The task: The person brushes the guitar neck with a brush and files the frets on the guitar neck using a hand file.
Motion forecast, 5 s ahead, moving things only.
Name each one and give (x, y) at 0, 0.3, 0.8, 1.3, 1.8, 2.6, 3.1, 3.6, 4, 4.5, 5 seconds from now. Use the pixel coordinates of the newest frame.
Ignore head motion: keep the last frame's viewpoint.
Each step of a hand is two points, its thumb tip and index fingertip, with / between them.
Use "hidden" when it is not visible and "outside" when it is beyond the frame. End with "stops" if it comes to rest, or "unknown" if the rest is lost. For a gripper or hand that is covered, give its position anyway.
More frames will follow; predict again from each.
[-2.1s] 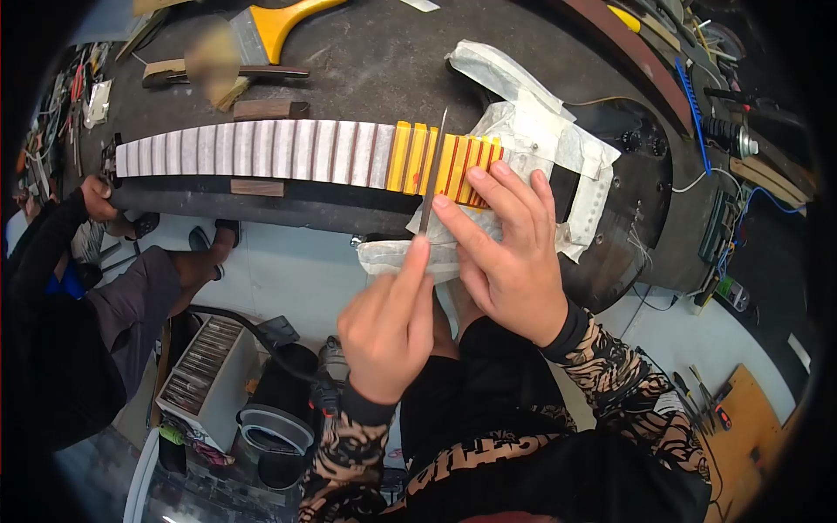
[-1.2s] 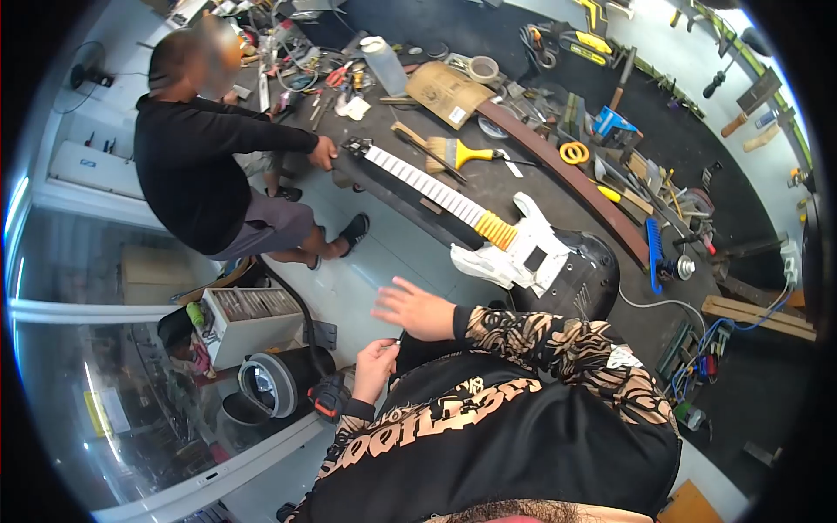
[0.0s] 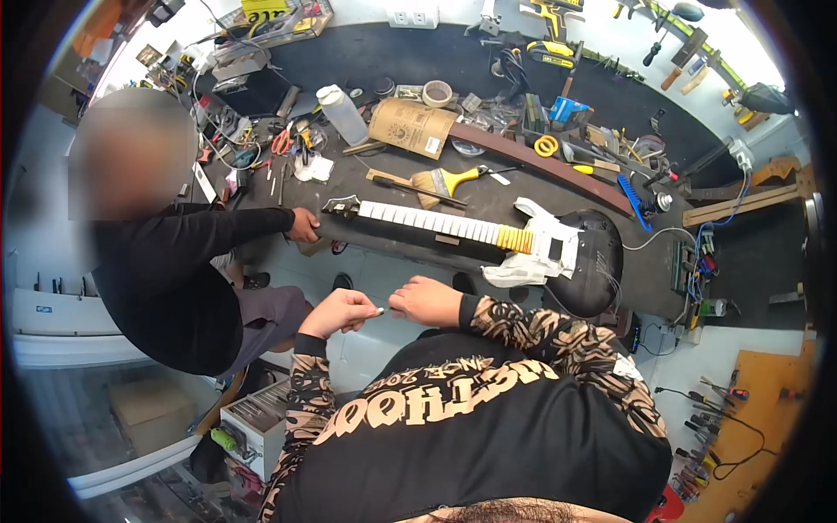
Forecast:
small file with wooden handle: (385, 310) (333, 299) (348, 315) (359, 276) (341, 311) (331, 279) (369, 252) (399, 215) (414, 225) (408, 228) (404, 229)
yellow-handled paintbrush: (445, 182) (446, 184) (472, 159) (514, 159) (531, 226) (446, 208) (456, 171) stops
left hand: (373, 308)/(372, 316) (323, 310)/(327, 319) (344, 323)/(346, 330) (354, 286)/(353, 290) (331, 320)/(331, 323) (322, 290)/(326, 294) (359, 263)/(362, 269) (389, 224)/(390, 229) (404, 232)/(404, 237) (399, 236)/(399, 241) (394, 237)/(394, 243)
right hand: (399, 314)/(401, 305) (462, 195)/(461, 186) (485, 150)/(486, 142) (511, 157)/(519, 156) (521, 230)/(530, 229) (461, 203)/(456, 202) (513, 206)/(517, 197) (519, 247)/(524, 225) (519, 249)/(524, 226) (508, 247)/(514, 223) (505, 247)/(510, 222)

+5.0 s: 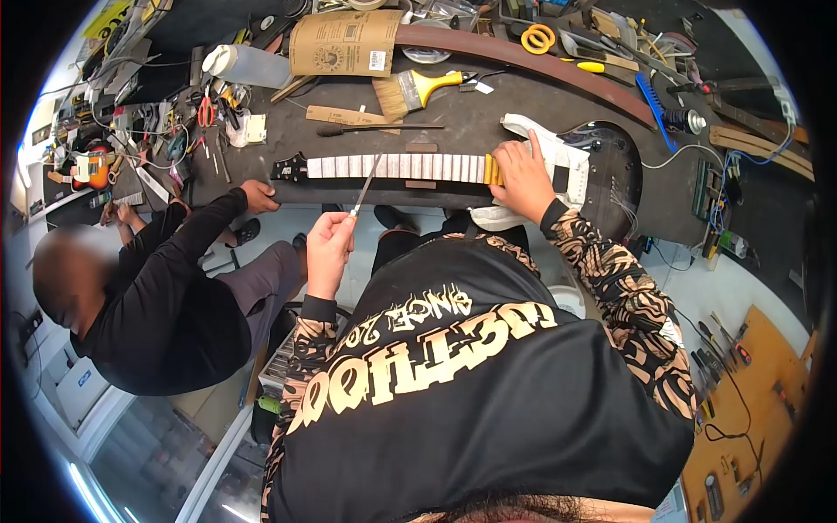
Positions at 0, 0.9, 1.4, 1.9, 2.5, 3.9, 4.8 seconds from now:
small file with wooden handle: (360, 200) (366, 204) (355, 223) (336, 261) (385, 208) (366, 125) (410, 152)
long dark metal file: (379, 127) (379, 127) (379, 127) (379, 127) (379, 127) (379, 127) (394, 284)
left hand: (350, 217)/(352, 220) (358, 220)/(360, 221) (349, 240)/(351, 240) (321, 270)/(332, 270) (365, 214)/(370, 215) (340, 134)/(341, 122) (412, 339)/(400, 339)
right hand: (494, 185)/(497, 155) (489, 182)/(487, 151) (441, 165)/(433, 141) (354, 252)/(353, 245) (404, 220)/(416, 211) (531, 279)/(530, 272) (579, 314)/(578, 308)

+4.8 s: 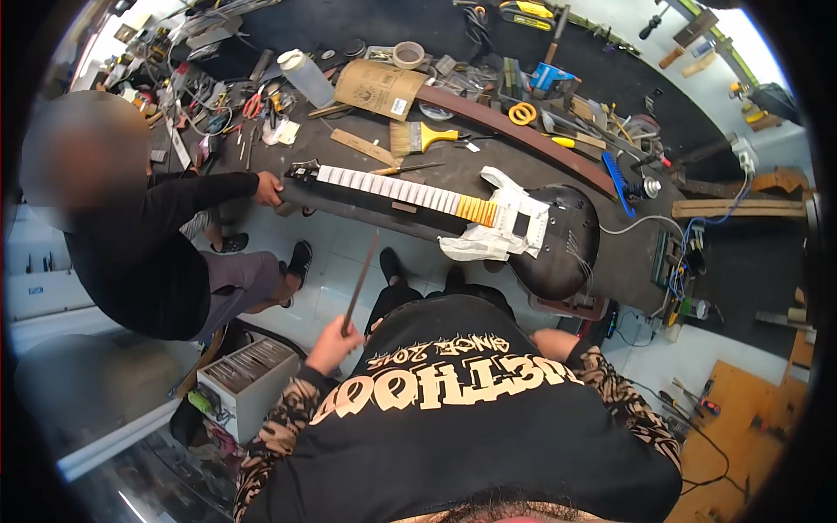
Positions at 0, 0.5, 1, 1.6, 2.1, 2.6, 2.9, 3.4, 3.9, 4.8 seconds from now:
long dark metal file: (360, 284) (377, 328) (387, 331) (378, 330) (371, 271) (377, 240) (377, 224) (350, 231) (362, 229) (452, 238)
left hand: (362, 337)/(351, 335) (369, 373)/(361, 369) (374, 376)/(364, 374) (377, 376)/(368, 374) (373, 322)/(357, 326) (368, 289)/(374, 304) (376, 270)/(384, 281) (339, 277)/(344, 287) (340, 275)/(341, 282) (444, 290)/(445, 294)
right hand: (528, 354)/(528, 351) (535, 364)/(536, 363) (519, 336)/(513, 344) (507, 318)/(507, 327) (527, 346)/(516, 350) (535, 346)/(533, 353) (531, 321)/(530, 327) (497, 307)/(492, 303) (469, 324)/(472, 317) (498, 264)/(493, 260)

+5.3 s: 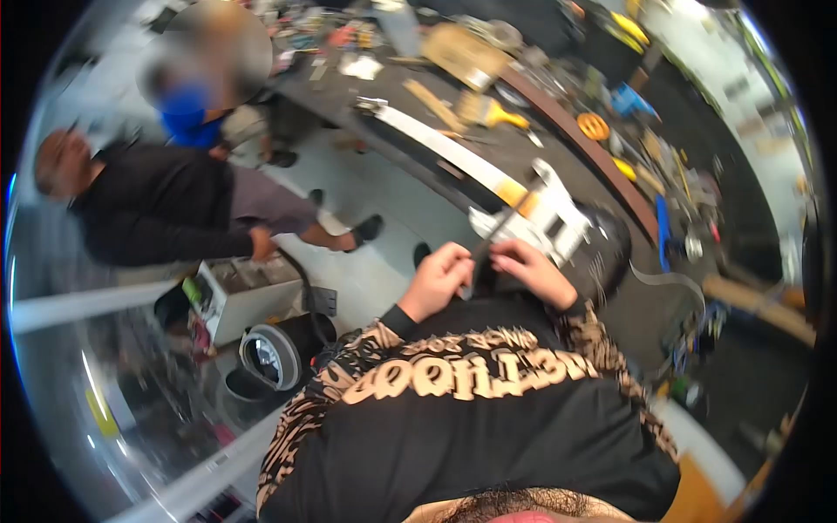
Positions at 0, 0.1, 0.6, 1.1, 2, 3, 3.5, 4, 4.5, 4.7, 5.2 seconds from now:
long dark metal file: (494, 233) (515, 230) (498, 252) (494, 269) (475, 274) (483, 275) (443, 279) (415, 308) (426, 294) (431, 287) (434, 304)
left hand: (468, 263)/(470, 263) (475, 269)/(476, 269) (454, 277)/(453, 270) (461, 281)/(459, 272) (454, 285)/(449, 276) (450, 286)/(450, 274) (422, 290)/(420, 280) (393, 308)/(396, 299) (396, 290)/(396, 282) (400, 280)/(401, 271) (407, 289)/(412, 281)
right hand: (500, 261)/(493, 250) (494, 262)/(486, 252) (556, 225)/(550, 223) (476, 275)/(474, 266) (513, 280)/(522, 269) (526, 282)/(536, 273) (469, 287)/(480, 277) (442, 323)/(453, 319) (463, 312)/(474, 312) (467, 308)/(477, 309) (462, 331)/(471, 331)

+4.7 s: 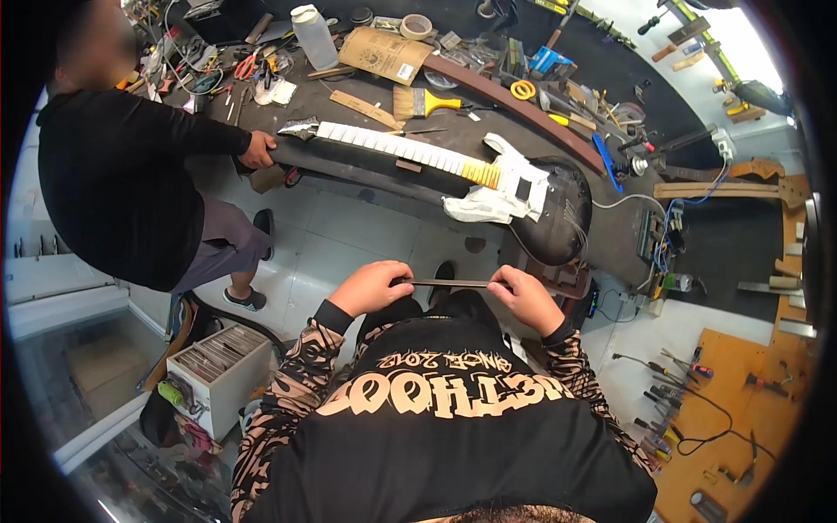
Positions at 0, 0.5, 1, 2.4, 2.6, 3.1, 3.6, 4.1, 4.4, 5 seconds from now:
long dark metal file: (445, 282) (451, 298) (473, 267) (487, 225) (458, 226) (446, 174) (465, 211) (465, 223) (480, 183) (476, 195)
left hand: (411, 289)/(406, 280) (416, 296)/(415, 287) (449, 265)/(441, 261) (444, 240)/(438, 239) (417, 243)/(417, 239) (437, 212)/(436, 199) (454, 249)/(452, 233) (451, 261)/(450, 243) (467, 226)/(469, 207) (459, 240)/(464, 219)
right hand: (490, 287)/(497, 284) (492, 311)/(498, 308) (515, 281)/(519, 278) (555, 200)/(526, 194) (531, 214)/(505, 210) (517, 213)/(509, 196) (493, 204)/(487, 179) (492, 204)/(486, 182) unknown

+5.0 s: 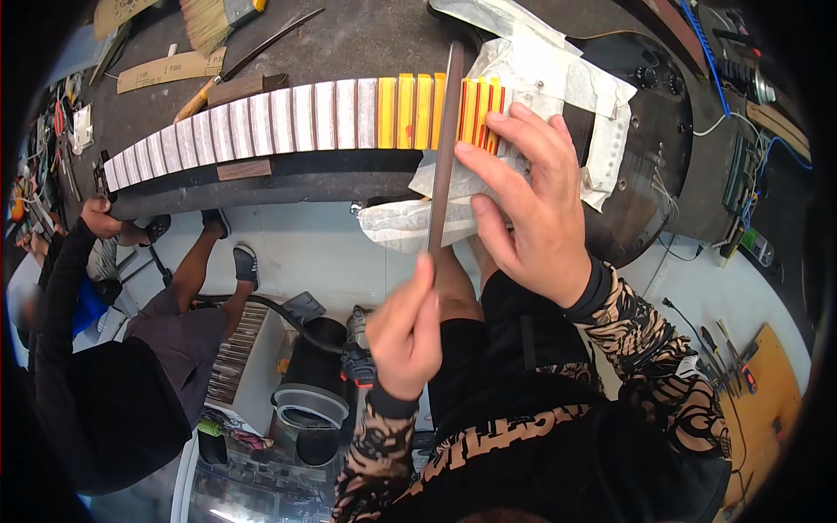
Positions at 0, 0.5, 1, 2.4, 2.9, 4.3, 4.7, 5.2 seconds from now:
long dark metal file: (443, 160) (436, 214) (433, 228) (444, 149) (448, 138) (430, 238) (438, 234) (446, 165)
left hand: (420, 296)/(420, 255) (414, 318)/(415, 284) (414, 325)/(415, 292) (427, 285)/(426, 243) (428, 278)/(429, 236) (419, 330)/(412, 303) (418, 324)/(417, 296) (424, 289)/(427, 253)

